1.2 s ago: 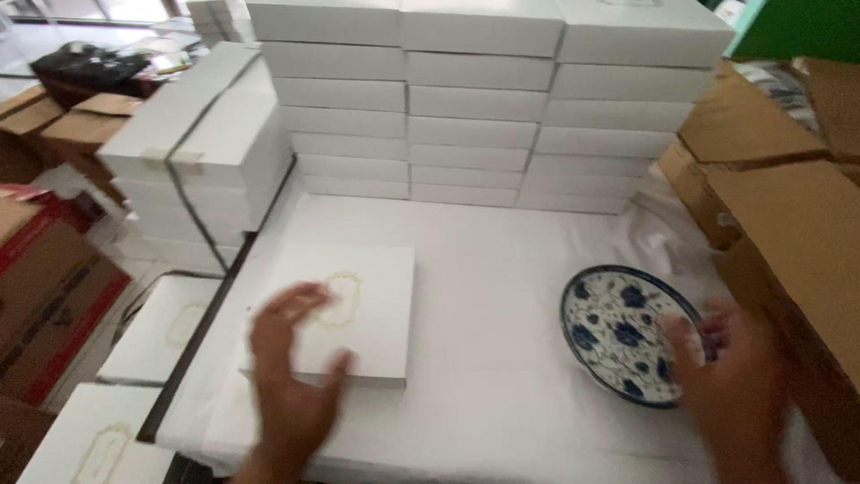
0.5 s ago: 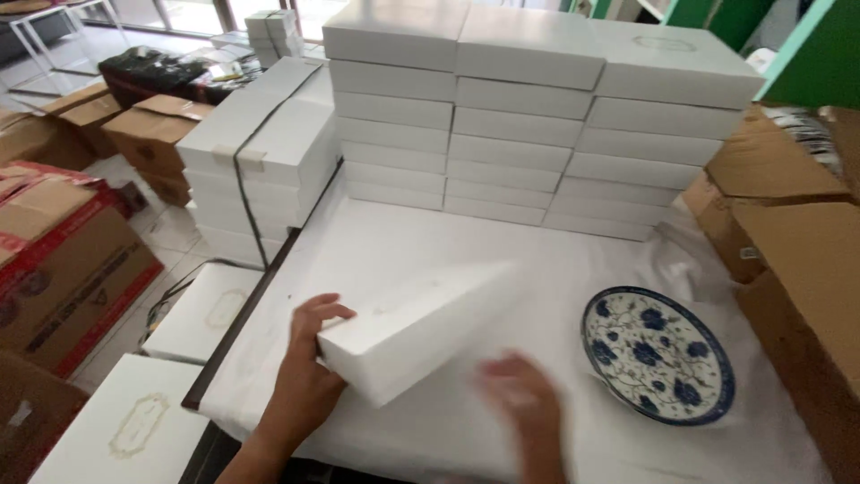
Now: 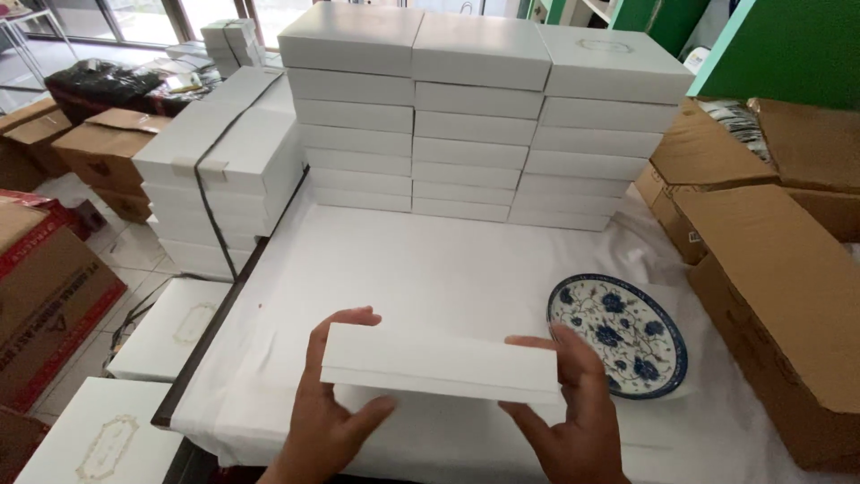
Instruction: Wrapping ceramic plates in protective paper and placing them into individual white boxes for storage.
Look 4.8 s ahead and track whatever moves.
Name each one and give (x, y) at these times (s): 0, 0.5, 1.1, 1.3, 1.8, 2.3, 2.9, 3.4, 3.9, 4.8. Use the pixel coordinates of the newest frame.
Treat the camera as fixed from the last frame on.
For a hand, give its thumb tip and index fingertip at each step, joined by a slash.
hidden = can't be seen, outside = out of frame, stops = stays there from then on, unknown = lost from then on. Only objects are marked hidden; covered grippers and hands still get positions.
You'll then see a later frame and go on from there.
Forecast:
white box with gold emblem: (441, 366) (456, 327) (452, 397) (449, 380) (441, 379) (449, 374) (480, 388) (477, 359) (485, 368) (434, 300)
left hand: (393, 394)/(369, 322) (354, 356)/(387, 339) (446, 416)/(415, 367) (461, 417)/(403, 347) (435, 418)/(392, 344) (446, 409)/(386, 313) (445, 397)/(438, 368) (404, 386)/(430, 324) (411, 436)/(465, 356) (443, 437)/(434, 332)
right hand: (503, 400)/(553, 329) (492, 404)/(533, 350) (489, 405)/(463, 359) (479, 407)/(457, 353) (481, 402)/(442, 356) (478, 399)/(447, 341) (477, 353)/(459, 355) (642, 338)/(607, 233) (541, 355)/(601, 286) (672, 358)/(661, 366)

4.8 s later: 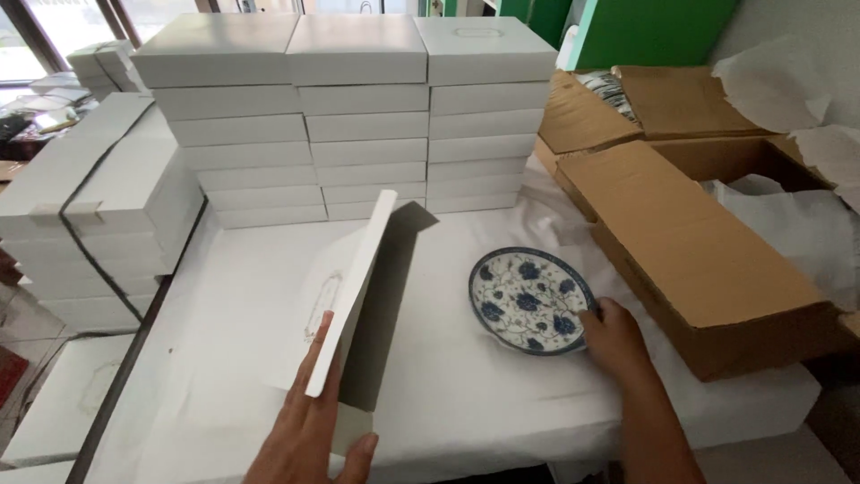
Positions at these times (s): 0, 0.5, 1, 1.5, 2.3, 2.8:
white box with gold emblem: (343, 307) (331, 301) (360, 301) (401, 315) (397, 329) (417, 337)
blue floral ceramic plate: (531, 301) (525, 290) (509, 293) (519, 314) (508, 311) hidden
left hand: (374, 440)/(346, 339) (410, 410)/(354, 327) (465, 394)/(423, 319) (501, 435)/(476, 375) (334, 353)/(314, 325) (354, 362)/(343, 329)
right hand: (584, 312)/(578, 321) (583, 310)/(577, 281) (564, 325)/(565, 282) (534, 331)/(526, 289) (499, 337)/(489, 287) (491, 347)/(474, 320)

